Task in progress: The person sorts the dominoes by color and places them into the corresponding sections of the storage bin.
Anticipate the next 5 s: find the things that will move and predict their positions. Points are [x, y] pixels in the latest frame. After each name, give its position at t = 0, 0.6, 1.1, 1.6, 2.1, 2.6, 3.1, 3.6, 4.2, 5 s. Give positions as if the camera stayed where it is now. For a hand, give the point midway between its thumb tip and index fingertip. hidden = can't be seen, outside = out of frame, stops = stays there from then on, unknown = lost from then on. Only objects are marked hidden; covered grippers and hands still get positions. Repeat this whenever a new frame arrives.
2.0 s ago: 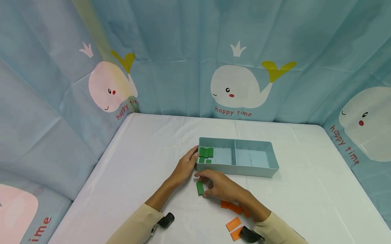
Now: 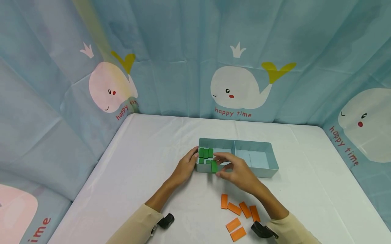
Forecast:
green domino: [214, 166] [215, 159] [214, 156] [215, 157] [214, 159] stops
right hand: [210, 166] [212, 158] [210, 154] [210, 155] [210, 157] [210, 156] [212, 155] [215, 157] [221, 164] [236, 177]

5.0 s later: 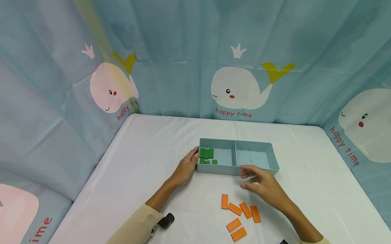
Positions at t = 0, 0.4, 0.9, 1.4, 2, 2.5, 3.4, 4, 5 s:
orange domino: [255, 214] [255, 214] [255, 214] [255, 214] [255, 213] [254, 208] [257, 181] [256, 169] [251, 156]
right hand: [237, 177] [242, 186] [246, 199] [250, 209] [249, 214] [249, 208] [255, 181] [255, 168] [248, 155]

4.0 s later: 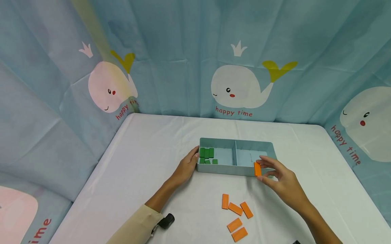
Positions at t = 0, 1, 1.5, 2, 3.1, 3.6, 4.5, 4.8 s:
orange domino: [257, 169] [252, 156] [247, 153] [244, 152] [239, 156] stops
right hand: [256, 168] [249, 154] [244, 151] [241, 151] [237, 152] [240, 153] [247, 159] [250, 168]

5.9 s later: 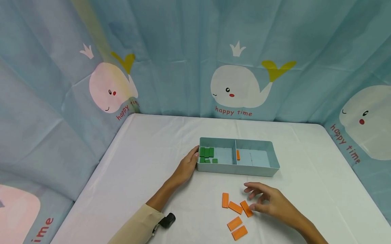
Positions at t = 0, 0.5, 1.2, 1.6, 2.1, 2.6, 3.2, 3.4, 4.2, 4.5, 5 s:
orange domino: [246, 209] [246, 209] [246, 206] [246, 198] [250, 186] [253, 173] [253, 165] [253, 163] [253, 155] [251, 154] [249, 153]
right hand: [244, 198] [242, 207] [242, 205] [243, 197] [248, 185] [252, 171] [253, 163] [253, 162] [251, 154] [250, 153] [247, 151]

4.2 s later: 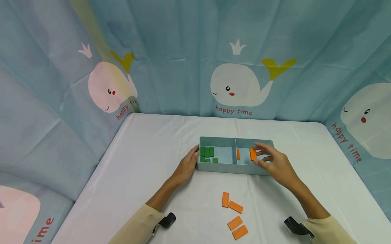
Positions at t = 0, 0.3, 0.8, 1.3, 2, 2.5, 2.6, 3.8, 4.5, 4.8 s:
orange domino: [253, 155] [252, 154] [249, 152] [246, 153] [243, 154] stops
right hand: [251, 154] [250, 152] [247, 150] [244, 151] [244, 151] [245, 153] [245, 154] [243, 169] [239, 189] [238, 195]

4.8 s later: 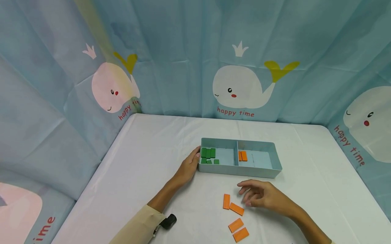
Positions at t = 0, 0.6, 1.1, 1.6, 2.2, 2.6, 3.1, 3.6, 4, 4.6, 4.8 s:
orange domino: [236, 209] [236, 209] [236, 209] [237, 210] [236, 210] [238, 207] [243, 193] [253, 175] [257, 168] [259, 161] [259, 159]
right hand: [239, 196] [236, 204] [234, 209] [232, 212] [231, 211] [233, 207] [240, 193] [250, 175] [255, 167] [258, 161] [258, 159]

